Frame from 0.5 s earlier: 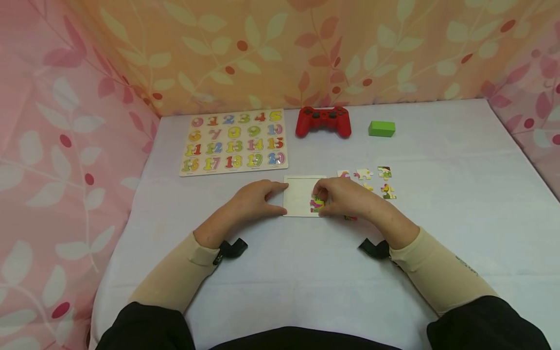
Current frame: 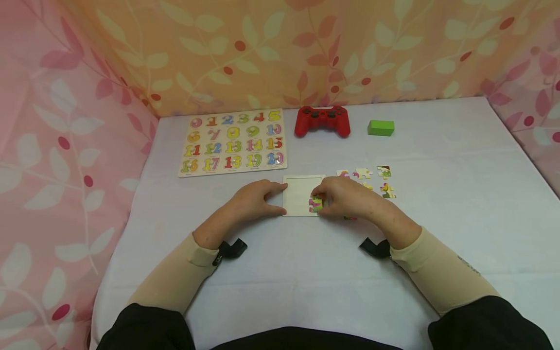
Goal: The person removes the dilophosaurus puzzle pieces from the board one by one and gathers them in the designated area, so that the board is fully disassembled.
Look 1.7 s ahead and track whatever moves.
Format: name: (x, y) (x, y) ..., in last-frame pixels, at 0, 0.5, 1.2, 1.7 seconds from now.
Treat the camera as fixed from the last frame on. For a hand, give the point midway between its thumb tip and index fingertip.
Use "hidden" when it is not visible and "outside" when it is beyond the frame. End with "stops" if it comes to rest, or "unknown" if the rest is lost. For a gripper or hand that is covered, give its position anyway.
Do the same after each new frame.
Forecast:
pink and green jigsaw piece: (316, 204) (330, 191) (396, 194) (399, 209)
right hand: (315, 207) (327, 192) (398, 195) (400, 210)

